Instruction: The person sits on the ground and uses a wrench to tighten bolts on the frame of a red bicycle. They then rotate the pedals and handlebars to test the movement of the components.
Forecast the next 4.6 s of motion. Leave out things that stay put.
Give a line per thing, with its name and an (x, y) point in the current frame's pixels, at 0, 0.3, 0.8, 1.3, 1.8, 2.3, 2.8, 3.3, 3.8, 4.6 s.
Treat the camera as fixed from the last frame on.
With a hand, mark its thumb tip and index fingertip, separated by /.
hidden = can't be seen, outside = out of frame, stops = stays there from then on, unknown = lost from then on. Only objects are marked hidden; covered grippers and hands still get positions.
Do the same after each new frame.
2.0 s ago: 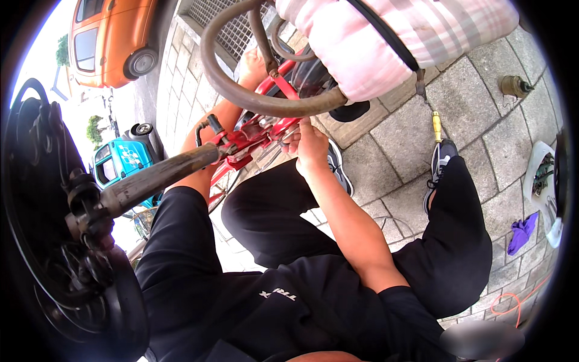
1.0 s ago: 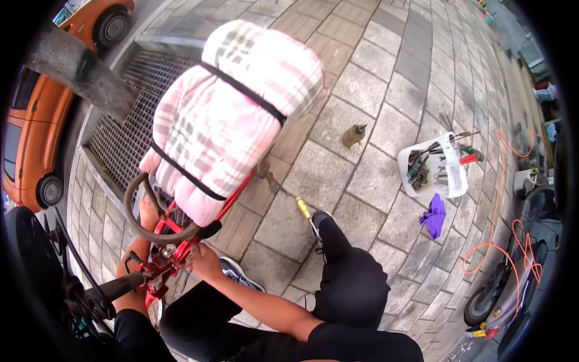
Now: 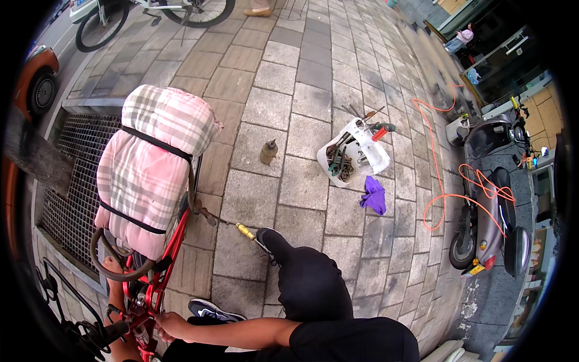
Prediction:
red folding bicycle: (142, 324) (142, 324) (142, 324) (142, 324) (142, 324) (142, 324) (142, 324) (142, 324) (154, 361) outside
silver hex key: hidden hidden hidden (163, 325) (163, 322) (170, 324) (174, 316) (176, 304) hidden hidden
left hand: (127, 326)/(118, 323) (127, 326)/(119, 323) (131, 332)/(124, 328) (123, 273)/(122, 272) (124, 257)/(124, 260) (120, 254)/(118, 257) (94, 268)/(100, 278) unknown
right hand: (155, 316)/(158, 327) (154, 318)/(160, 329) (158, 319)/(162, 327) (159, 314)/(162, 322) (159, 311)/(162, 317) (169, 317)/(172, 325) (177, 315)/(178, 321) (180, 324)/(171, 326) unknown

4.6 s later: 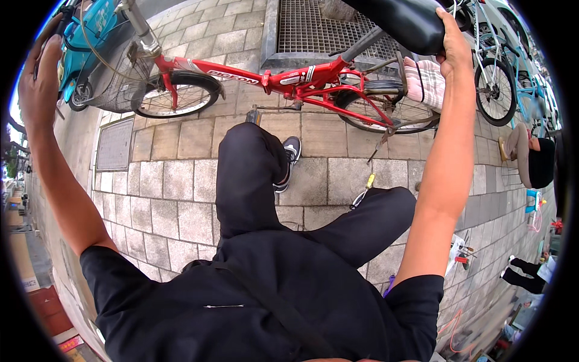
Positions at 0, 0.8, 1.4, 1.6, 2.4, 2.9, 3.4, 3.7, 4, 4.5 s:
long silver hex key: (59, 112) (53, 120) (48, 127) (52, 130) (53, 120) (50, 121) (51, 120) (48, 119) (49, 113) (50, 107)
right hand: (440, 10)/(433, 20) (443, 8)/(437, 13) (441, 45)/(430, 45) (439, 47)/(431, 40) (449, 47)/(443, 45) (445, 49)/(442, 52) (444, 47)/(439, 48) (443, 43)/(439, 44) (444, 43)/(439, 42) (442, 47)/(436, 48)

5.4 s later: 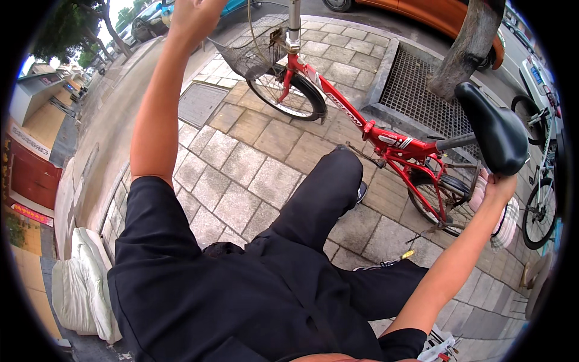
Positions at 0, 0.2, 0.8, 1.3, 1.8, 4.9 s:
red folding bicycle: (387, 140) (382, 141) (383, 142) (380, 141) (382, 141) (375, 127)
right hand: (508, 160)/(506, 159) (509, 161)/(507, 161) (512, 162)/(512, 166) (514, 162)/(512, 166) (512, 161)/(510, 166) (515, 176)/(511, 176)

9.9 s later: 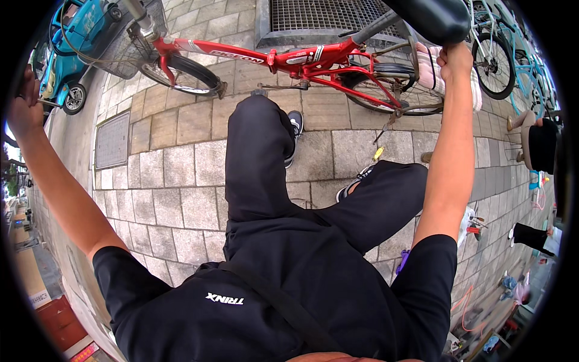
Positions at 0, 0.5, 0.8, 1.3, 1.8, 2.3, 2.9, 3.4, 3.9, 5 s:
long silver hex key: (49, 101) (50, 102) (48, 122) (102, 110) (279, 56) (293, 24) (287, 21) (289, 22) (284, 21) (241, 23)
silver hex key: hidden hidden (457, 75) (361, 97) hidden hidden (301, 94) (300, 95) (286, 120) (278, 123)
right hand: (451, 33)/(450, 41) (452, 31)/(449, 41) (445, 78)/(436, 94) (364, 112)/(363, 116) (325, 96)/(319, 104) (311, 87)/(309, 91) (309, 87)/(305, 90) (310, 90)/(305, 95) (289, 94)/(285, 100) (263, 93)/(264, 102)

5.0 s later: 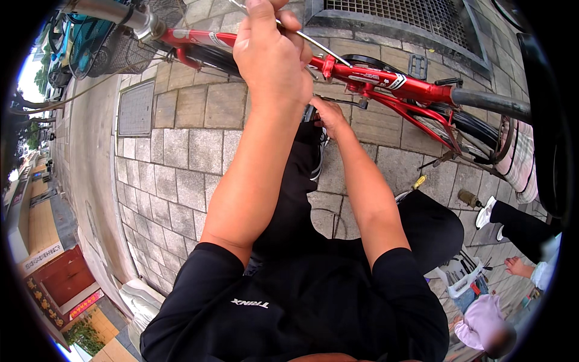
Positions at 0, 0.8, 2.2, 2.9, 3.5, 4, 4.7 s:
long silver hex key: (291, 30) (290, 30) (295, 30) (294, 30) (293, 29) (302, 32) (319, 33)
silver hex key: (322, 138) (323, 139) hidden (329, 85) (327, 84) (339, 97) (353, 114)
right hand: (309, 98)/(309, 105) (314, 99)/(311, 103) (311, 105)/(310, 99) (314, 96)/(318, 94) (317, 96)/(322, 96) (315, 102)/(321, 99) (340, 123)/(343, 124)

